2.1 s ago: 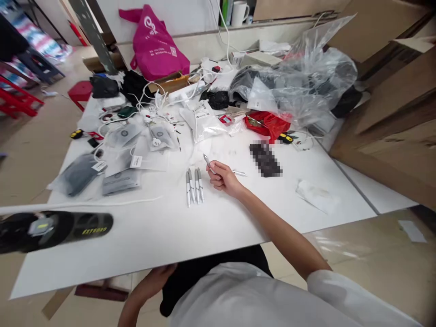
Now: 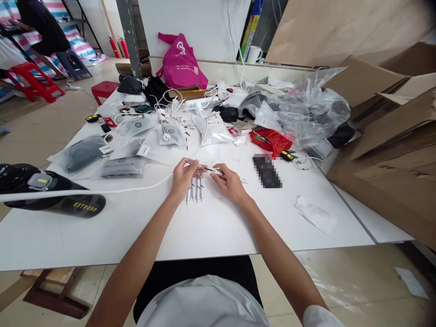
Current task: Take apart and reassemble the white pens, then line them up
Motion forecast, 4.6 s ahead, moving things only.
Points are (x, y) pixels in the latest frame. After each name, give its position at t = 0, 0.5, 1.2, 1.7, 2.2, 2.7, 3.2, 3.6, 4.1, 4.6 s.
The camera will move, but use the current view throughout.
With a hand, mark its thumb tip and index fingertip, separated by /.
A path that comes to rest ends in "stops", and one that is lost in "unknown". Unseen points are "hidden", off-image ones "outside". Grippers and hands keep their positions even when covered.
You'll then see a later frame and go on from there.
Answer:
white pen with grey grip: (206, 169) (198, 165) (197, 163) (207, 172) (210, 172) (208, 171) (210, 170) (212, 169) (213, 169) (217, 164)
left hand: (200, 160)/(195, 164) (193, 156)/(191, 162) (184, 153)/(185, 160) (207, 165)/(205, 168) (210, 169)/(210, 170) (209, 168)/(209, 166) (209, 168)/(209, 166) (211, 168)/(209, 164) (211, 167)/(210, 164) (203, 162)/(206, 162)
right hand: (213, 174)/(213, 170) (219, 172)/(215, 171) (220, 171)/(217, 171) (212, 177)/(210, 173) (213, 178)/(214, 173) (212, 177)/(210, 174) (213, 176)/(214, 174) (215, 174)/(213, 174) (215, 172)/(214, 175) (229, 161)/(226, 167)

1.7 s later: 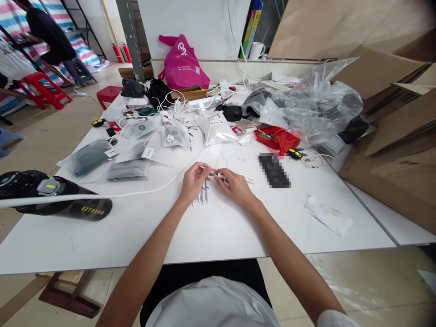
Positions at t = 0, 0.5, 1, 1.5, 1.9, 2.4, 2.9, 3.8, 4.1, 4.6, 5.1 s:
white pen with grey grip: (212, 174) (215, 174) (213, 173) (215, 171) (217, 170) (218, 170) (221, 165) (252, 176) (256, 174) (250, 165) (208, 191)
left hand: (212, 167)/(210, 169) (215, 170)/(215, 171) (214, 169)/(214, 167) (214, 169)/(214, 167) (216, 169)/(214, 165) (216, 168)/(215, 165) (208, 163)/(210, 163) (194, 158)/(200, 162) (194, 159)/(199, 164) (201, 163)/(201, 163) (210, 177)/(213, 169)
right hand: (217, 178)/(215, 174) (219, 179)/(219, 174) (217, 178)/(216, 175) (218, 177)/(219, 175) (221, 175)/(218, 175) (221, 173)/(220, 176) (234, 162)/(231, 168) (266, 158)/(265, 171) (270, 156)/(268, 169) (270, 150)/(256, 160) (212, 197)/(205, 189)

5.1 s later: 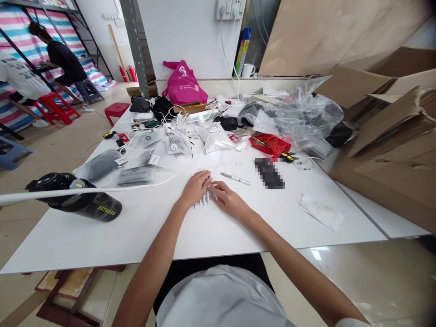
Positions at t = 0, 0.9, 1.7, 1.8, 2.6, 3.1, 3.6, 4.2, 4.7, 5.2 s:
white pen with grey grip: (235, 178) (235, 178) (228, 168) (220, 167) (212, 176) (210, 176) (213, 174) stops
left hand: (210, 179)/(213, 173) (211, 180)/(214, 174) (207, 173)/(208, 171) (208, 170)/(208, 167) (210, 168)/(210, 168) (208, 167)/(207, 170) (208, 166)/(211, 167) (209, 168)/(206, 164) (213, 170)/(211, 170) (212, 169)/(209, 171)
right hand: (213, 197)/(206, 190) (216, 205)/(208, 194) (233, 172)/(230, 170) (227, 170)/(224, 169) (213, 181)/(213, 186) (212, 181)/(212, 183) (215, 178)/(212, 186) (213, 178)/(217, 188) (217, 177)/(217, 179) (217, 177)/(219, 179)

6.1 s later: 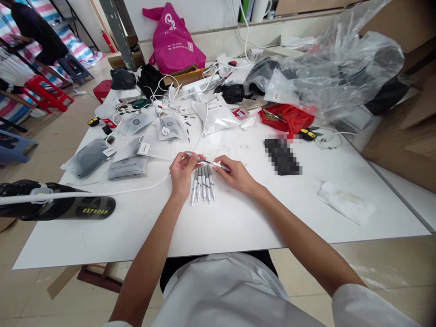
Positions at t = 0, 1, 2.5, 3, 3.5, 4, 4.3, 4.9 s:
white pen with grey grip: (203, 161) (202, 160) (212, 164) (214, 163) (213, 162) (214, 163) (215, 164) (216, 160)
left hand: (199, 154)/(196, 157) (198, 154)/(196, 156) (213, 161)/(211, 160) (211, 162)/(211, 157) (211, 163)/(209, 155) (204, 158)/(207, 156) (202, 157)/(204, 155) (199, 156)/(202, 154)

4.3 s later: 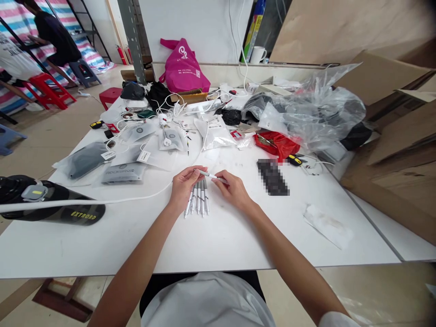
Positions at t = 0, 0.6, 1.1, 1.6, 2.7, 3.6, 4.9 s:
white pen with grey grip: (213, 177) (214, 174) (227, 169) (256, 173) (253, 169) (214, 202) (215, 204)
white pen with grey grip: (189, 203) (189, 203) (189, 203) (189, 203) (189, 203) (194, 213) (196, 215)
white pen with grey grip: (193, 200) (193, 200) (193, 200) (193, 200) (193, 200) (199, 211) (200, 212)
white pen with grey grip: (198, 199) (198, 199) (198, 199) (198, 199) (198, 199) (202, 210) (204, 210)
white pen with grey grip: (202, 200) (202, 200) (202, 200) (202, 200) (202, 200) (207, 208) (208, 209)
left hand: (201, 169)/(203, 168) (199, 169)/(202, 167) (208, 176)/(209, 173) (190, 163)/(193, 165) (198, 169)/(199, 169) (209, 184)/(213, 177) (212, 186)/(216, 178)
right hand: (214, 179)/(214, 179) (218, 175)/(217, 178) (245, 157)/(238, 164) (279, 152)/(263, 170) (275, 152)/(260, 166) (216, 213)/(210, 195) (212, 232)/(210, 199)

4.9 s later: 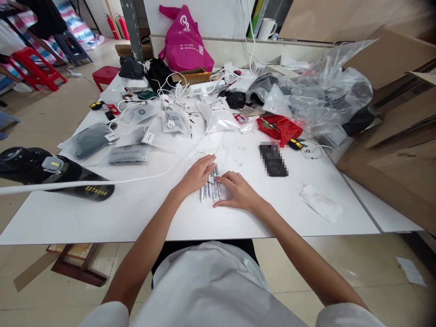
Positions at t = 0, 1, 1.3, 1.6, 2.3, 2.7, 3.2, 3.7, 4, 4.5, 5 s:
white pen with grey grip: (201, 191) (205, 179) stops
white pen with grey grip: (205, 188) (208, 178) stops
white pen with grey grip: (209, 186) (211, 178) stops
left hand: (215, 166)/(219, 159) (209, 201)/(216, 185) (212, 203)/(218, 181) stops
right hand: (215, 207)/(213, 178) (217, 198)/(211, 179) stops

